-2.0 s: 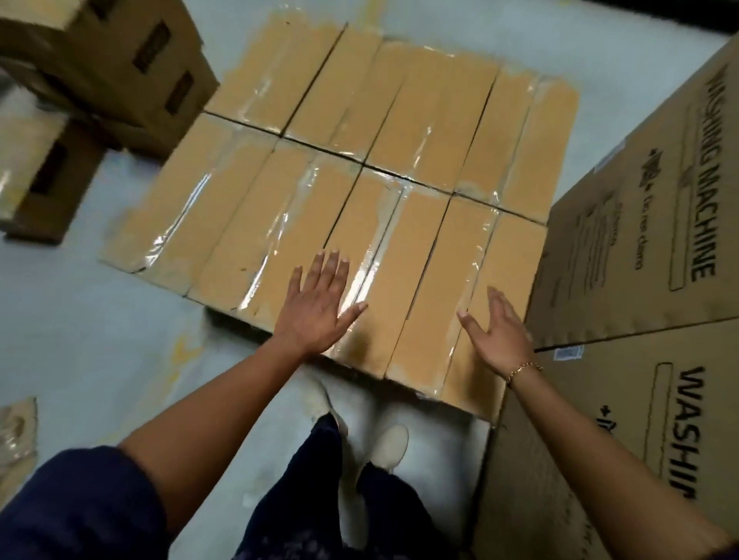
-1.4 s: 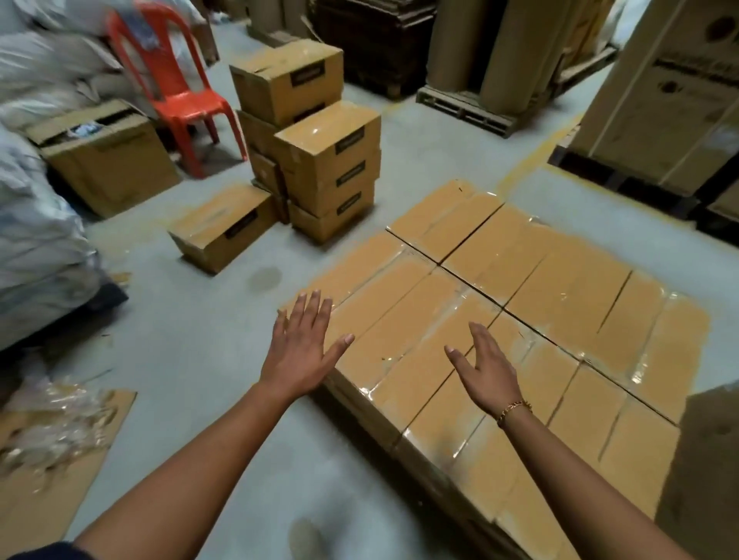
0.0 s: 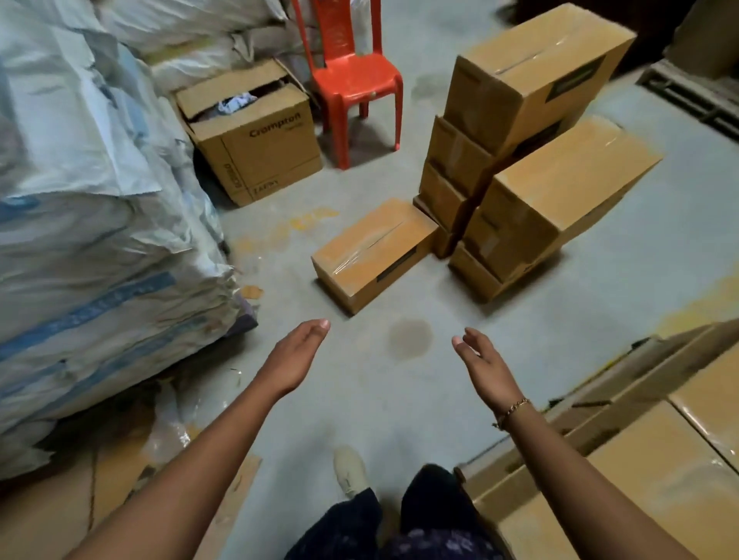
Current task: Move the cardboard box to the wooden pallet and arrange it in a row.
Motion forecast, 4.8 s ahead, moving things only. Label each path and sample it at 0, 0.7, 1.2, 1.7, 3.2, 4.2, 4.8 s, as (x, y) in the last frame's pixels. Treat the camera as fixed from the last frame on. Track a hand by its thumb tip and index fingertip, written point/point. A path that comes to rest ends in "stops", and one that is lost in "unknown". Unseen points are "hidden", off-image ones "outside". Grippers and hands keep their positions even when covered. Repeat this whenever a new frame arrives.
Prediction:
cardboard box with torn tape strip: (375, 254) (375, 254) (375, 254) (381, 251) (409, 239) outside outside
left hand: (329, 313)/(326, 319) (337, 209)/(336, 221) (346, 223)/(339, 228) (350, 240)/(345, 245) (358, 193)/(353, 207) outside outside
right hand: (455, 339)/(464, 328) (381, 229)/(393, 240) (378, 248)/(387, 262) (376, 261)/(382, 272) (390, 259)/(408, 273) outside outside

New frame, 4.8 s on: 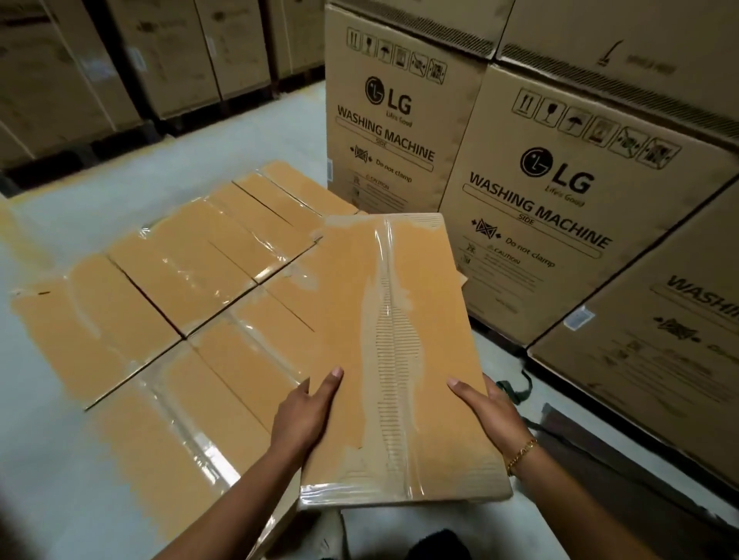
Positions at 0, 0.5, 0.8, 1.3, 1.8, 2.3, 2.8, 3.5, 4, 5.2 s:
cardboard box with torn tape strip: (395, 352) (431, 249) (414, 222) (388, 201) (363, 184) (331, 182) (331, 181) (302, 159) (294, 158) (294, 167)
left hand: (337, 362)/(307, 373) (405, 259)/(371, 281) (402, 233)/(371, 256) (386, 198)/(363, 233) (364, 186)/(346, 209) (335, 179)/(323, 204) (354, 196)/(334, 224) (318, 180)/(299, 201) (310, 176)/(290, 198) (311, 183)/(289, 205)
right hand: (449, 378)/(453, 372) (481, 253)/(478, 252) (460, 220)/(458, 221) (427, 195)/(424, 197) (396, 167)/(395, 177) (364, 168)/(363, 177) (383, 187)/(384, 194) (350, 160)/(356, 166) (342, 157)/(347, 162) (343, 163)/(346, 167)

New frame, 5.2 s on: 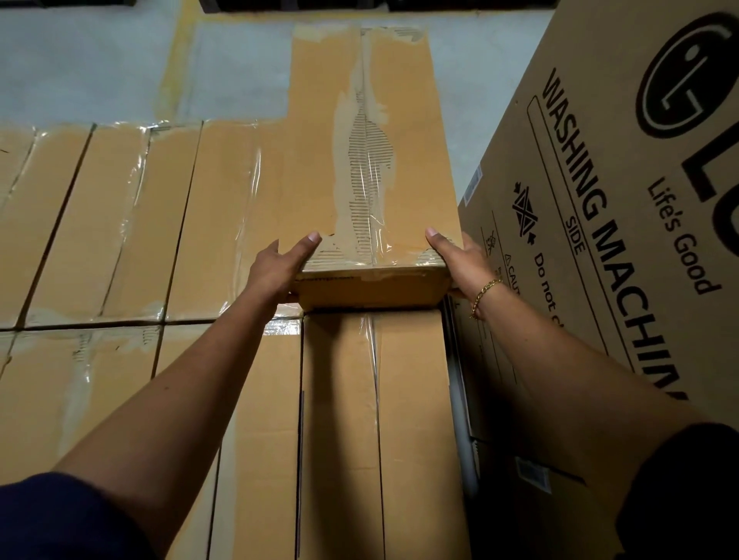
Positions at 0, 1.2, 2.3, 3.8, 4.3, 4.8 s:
left hand: (316, 232)/(269, 240) (164, 320)/(129, 251) unknown
right hand: (432, 227)/(453, 228) (405, 304)/(482, 247) unknown

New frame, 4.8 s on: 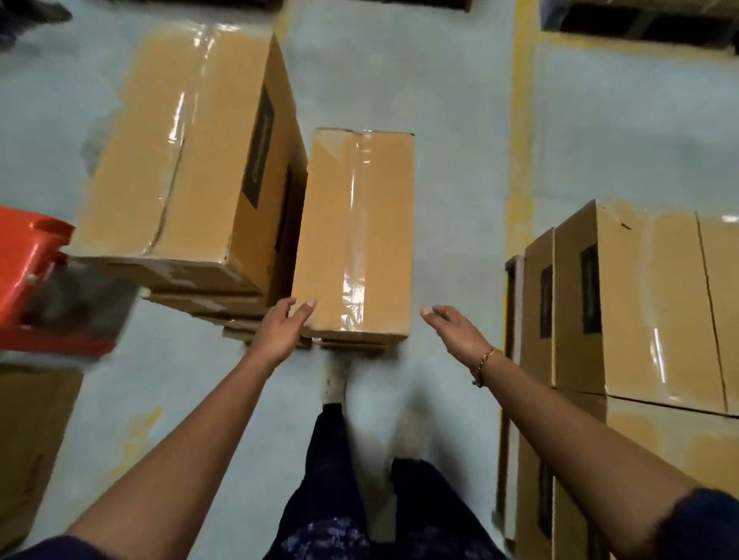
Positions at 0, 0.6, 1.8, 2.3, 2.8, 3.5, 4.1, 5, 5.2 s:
taped Crompton cardboard box: (356, 237) (358, 231) outside outside outside outside outside outside outside
left hand: (313, 297)/(295, 295) (322, 275)/(309, 266) outside outside outside outside outside outside outside
right hand: (422, 307)/(432, 308) (390, 270)/(400, 276) outside outside outside outside outside outside outside

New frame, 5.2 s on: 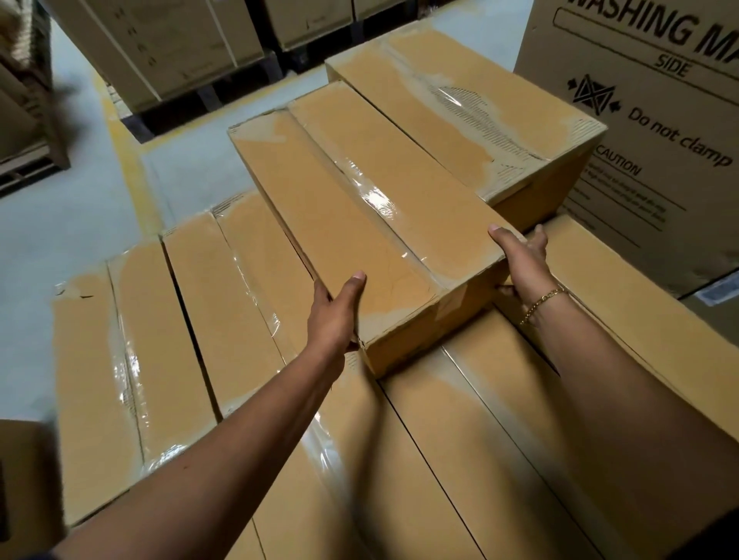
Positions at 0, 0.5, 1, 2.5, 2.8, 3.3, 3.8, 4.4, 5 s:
taped Crompton cardboard box: (372, 214) (360, 198) (357, 187) (359, 183) (346, 176) stops
left hand: (361, 270)/(321, 276) (341, 247)/(314, 258) (335, 235)/(307, 247) (298, 238)/(260, 238) (296, 273)/(254, 236) (157, 370)/(146, 295) unknown
right hand: (493, 225)/(540, 223) (466, 201)/(523, 201) (458, 191)/(518, 195) (439, 206)/(505, 196) (400, 255)/(460, 211) (273, 371)/(360, 309) unknown

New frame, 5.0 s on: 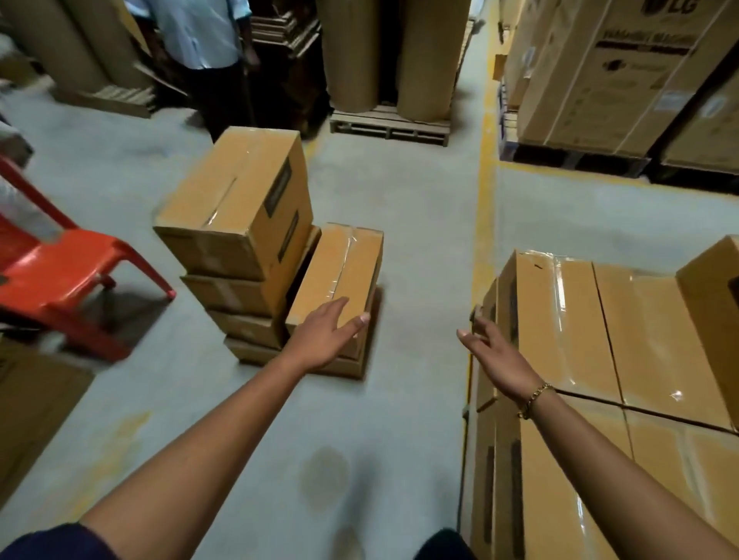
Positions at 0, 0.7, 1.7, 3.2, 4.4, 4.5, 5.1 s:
taped Crompton cardboard box: (338, 283) (338, 283) (352, 275) (660, 345) (704, 367) (707, 367) (711, 351)
left hand: (366, 314)/(347, 295) (319, 256)/(306, 260) (327, 284)/(320, 284) (626, 321)/(586, 314) (704, 385)/(637, 364) (715, 384)/(639, 362) (705, 375)/(668, 365)
right hand: (460, 328)/(473, 313) (370, 267)/(382, 271) (365, 291)/(375, 299) (711, 378)/(726, 392) outside outside outside

